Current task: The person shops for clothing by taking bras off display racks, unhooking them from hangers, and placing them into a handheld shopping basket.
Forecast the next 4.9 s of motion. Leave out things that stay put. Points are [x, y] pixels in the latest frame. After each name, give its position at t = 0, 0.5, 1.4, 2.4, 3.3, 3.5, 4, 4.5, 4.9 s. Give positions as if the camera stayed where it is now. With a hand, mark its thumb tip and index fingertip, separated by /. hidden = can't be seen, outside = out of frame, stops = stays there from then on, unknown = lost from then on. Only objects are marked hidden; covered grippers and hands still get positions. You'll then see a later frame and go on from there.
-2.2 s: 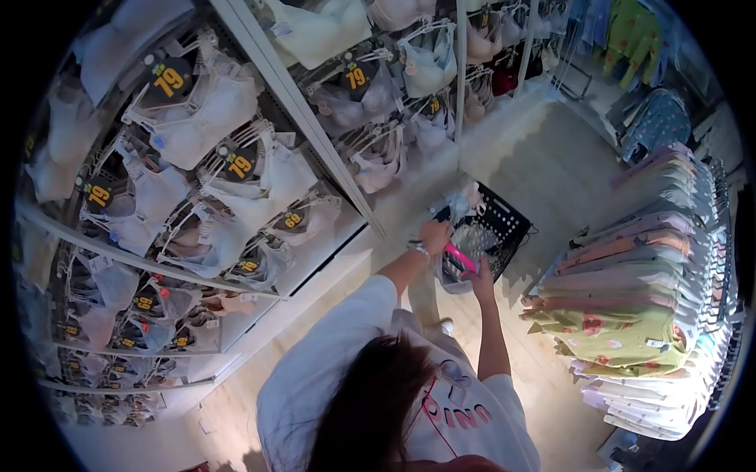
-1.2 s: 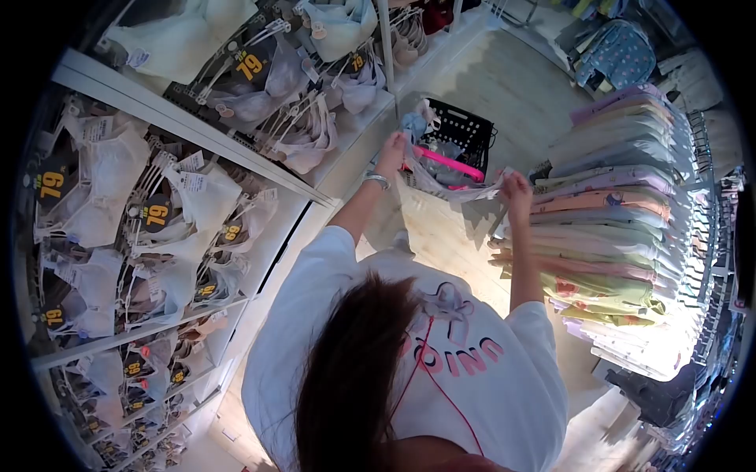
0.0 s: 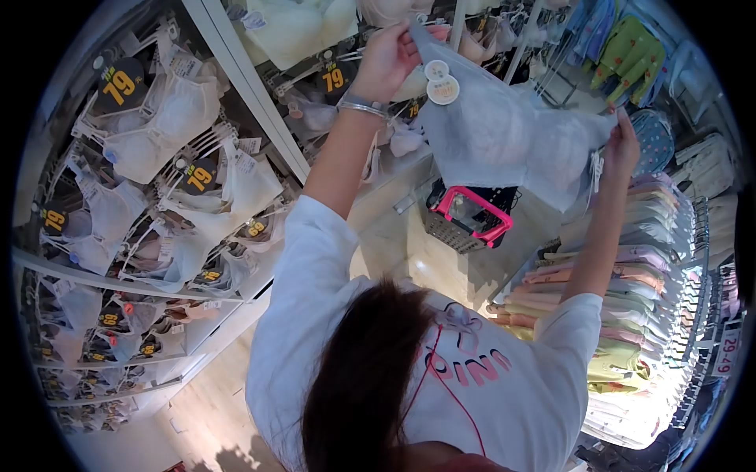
lavender-grey bra: [510, 136] [425, 143] [370, 134] [391, 116] [403, 100] [402, 95] [394, 112] [393, 116] [392, 119]
left hand: [403, 20]/[429, 26] [324, 122]/[340, 120] [310, 133]/[318, 135] [368, 152]/[373, 152] [366, 77]/[364, 76] [371, 90]/[371, 90] [374, 123]/[373, 119] [373, 139]/[374, 140] [381, 147]/[382, 147]
right hand: [622, 116]/[618, 109] [520, 105]/[519, 102] [379, 67]/[390, 54] [378, 49]/[380, 40] [380, 47]/[381, 39] [380, 52]/[384, 47] [377, 63]/[379, 62] [382, 60]/[382, 59] [374, 59]/[373, 59]

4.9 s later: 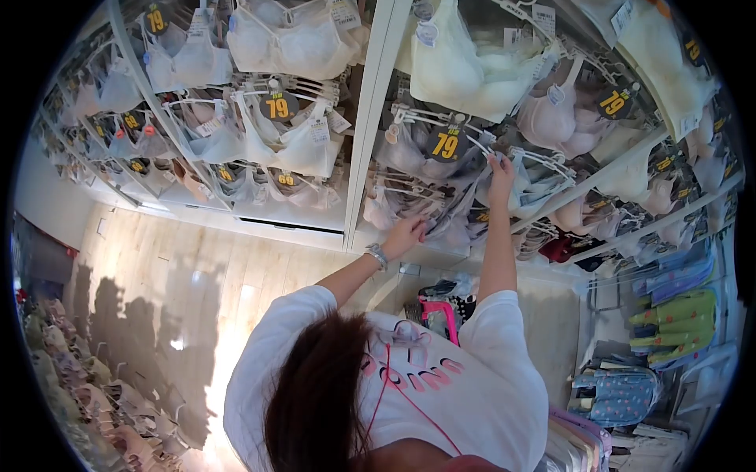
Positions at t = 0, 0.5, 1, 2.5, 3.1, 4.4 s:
lavender-grey bra: [455, 215] [454, 223] [444, 271] [418, 284] [421, 286] [437, 268]
white plastic hanger: [481, 146] [480, 156] [463, 215] [423, 249] [422, 247] [436, 238]
left hand: [425, 227]/[425, 227] [421, 208]/[422, 207] [425, 217]/[427, 222] [394, 222]/[397, 228] [400, 235]/[410, 239] [414, 239]/[407, 234]
right hand: [491, 156]/[491, 155] [489, 170]/[489, 171] [488, 255]/[494, 256] [446, 277]/[458, 274] [462, 277]/[470, 276] [481, 257]/[490, 254]

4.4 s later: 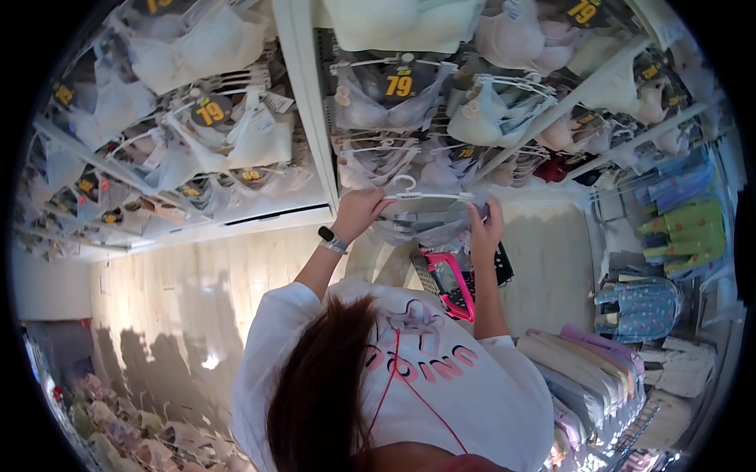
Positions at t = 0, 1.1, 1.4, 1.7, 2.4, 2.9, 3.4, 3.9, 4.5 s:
lavender-grey bra: [425, 228] [407, 240] [403, 225] [410, 223] [420, 229] [410, 230] [420, 217] [427, 160] [438, 161]
white plastic hanger: [416, 196] [425, 190] [419, 186] [423, 183] [418, 189] [423, 186] [421, 176] [438, 124] [455, 123]
left hand: [392, 202]/[383, 198] [389, 190]/[375, 184] [386, 188]/[374, 187] [395, 187]/[381, 188] [391, 192]/[379, 194] [399, 191]/[386, 193] [399, 181]/[386, 181] [387, 96]/[381, 83] [399, 75]/[378, 78]
right hand: [471, 204]/[479, 200] [482, 190]/[462, 194] [454, 209]/[450, 197] [458, 201]/[457, 193] [469, 202]/[473, 200] [452, 194]/[448, 193] [467, 189]/[470, 190] [471, 138]/[470, 130] [482, 134]/[483, 129]

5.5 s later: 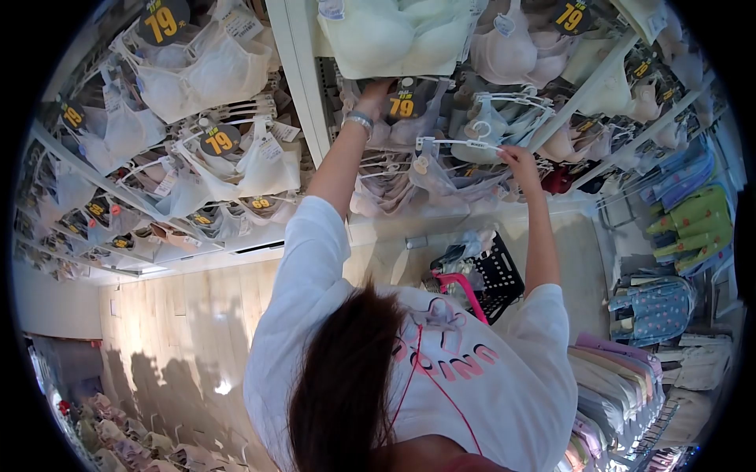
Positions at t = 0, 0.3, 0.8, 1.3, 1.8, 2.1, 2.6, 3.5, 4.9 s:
black shopping basket with pink handle: [478, 277] [478, 277] [478, 277] [478, 277] [503, 276] [501, 281] [496, 293] [479, 294] [492, 296]
lavender-grey bra: [456, 182] [451, 178] [413, 150] [393, 139] [452, 181] stops
white plastic hanger: [475, 143] [469, 135] [412, 90] [408, 87] hidden hidden hidden hidden hidden
pale yellow-green bra: hidden hidden hidden hidden [504, 276] [504, 276] [504, 276] [462, 303] [490, 269]
left hand: [392, 75]/[397, 80] [394, 92]/[406, 102] [404, 107]/[408, 111] [395, 126]/[398, 133] [415, 259]/[413, 266] [470, 285]/[461, 285] [460, 261]/[456, 262] [458, 250]/[457, 251] [466, 251]/[462, 248]
right hand: [500, 154]/[502, 151] [495, 146]/[497, 143] [442, 94]/[444, 91] [436, 100]/[437, 84] [498, 308]/[498, 310] [490, 319]/[478, 323] [440, 314]/[441, 309] [444, 326]/[445, 325] [514, 268]/[514, 265]

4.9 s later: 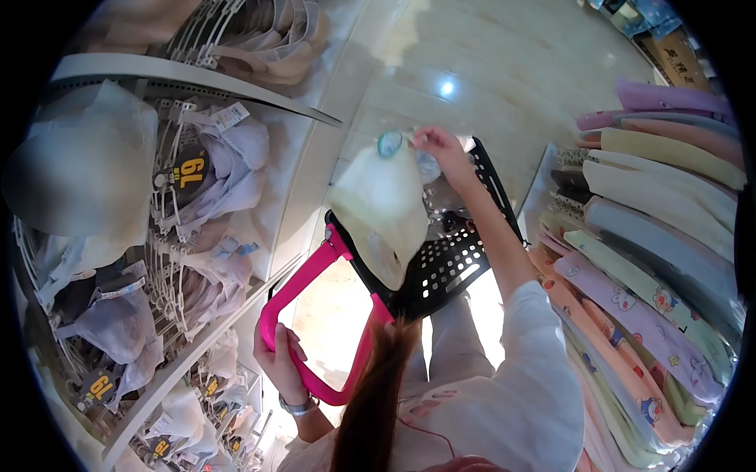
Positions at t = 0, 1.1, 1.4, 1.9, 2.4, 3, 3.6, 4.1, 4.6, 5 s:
black shopping basket with pink handle: [428, 242] [422, 233] [437, 221] [479, 287] [379, 432] stops
pale yellow-green bra: [380, 206] [443, 184] stops
light blue lace bra: hidden [415, 220] [425, 213] [470, 292] [493, 411] outside hidden outside outside outside
left hand: [279, 325]/[278, 314] [264, 337]/[271, 337] [286, 316]/[280, 308] [316, 303]/[315, 294] [411, 410]/[362, 344] outside unknown
right hand: [417, 142]/[413, 135] [390, 221]/[390, 220] [425, 230]/[425, 231] [499, 281]/[489, 282] [577, 421]/[557, 418] unknown

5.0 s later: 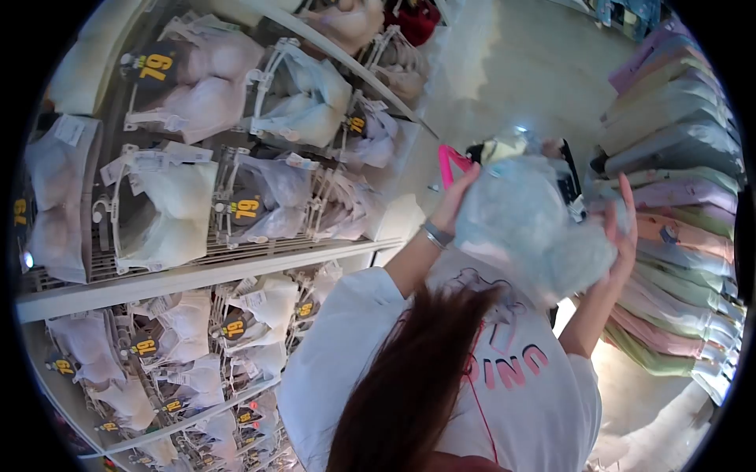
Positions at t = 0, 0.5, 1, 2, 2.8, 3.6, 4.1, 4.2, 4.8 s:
black shopping basket with pink handle: [520, 165] [520, 165] [520, 165] [516, 199] [481, 224] [435, 286] [444, 323] [448, 336] [467, 373]
light blue lace bra: [532, 230] [538, 237] [549, 247] hidden [471, 248] [440, 308] [465, 344] [470, 360] [498, 382]
left hand: [474, 164]/[498, 173] [462, 197]/[485, 178] [480, 198]/[496, 162] [467, 192]/[467, 189] [430, 240]/[431, 238] [408, 326]/[410, 323] [447, 372]/[445, 374] [459, 379]/[458, 381] [504, 402]/[507, 403]
right hand: [610, 233]/[616, 178] [601, 201]/[600, 166] [609, 209]/[603, 174] [463, 213]/[468, 226] [438, 266]/[441, 257] [428, 343]/[430, 331] [463, 387]/[461, 370] [469, 401]/[465, 386] [508, 383]/[512, 374]

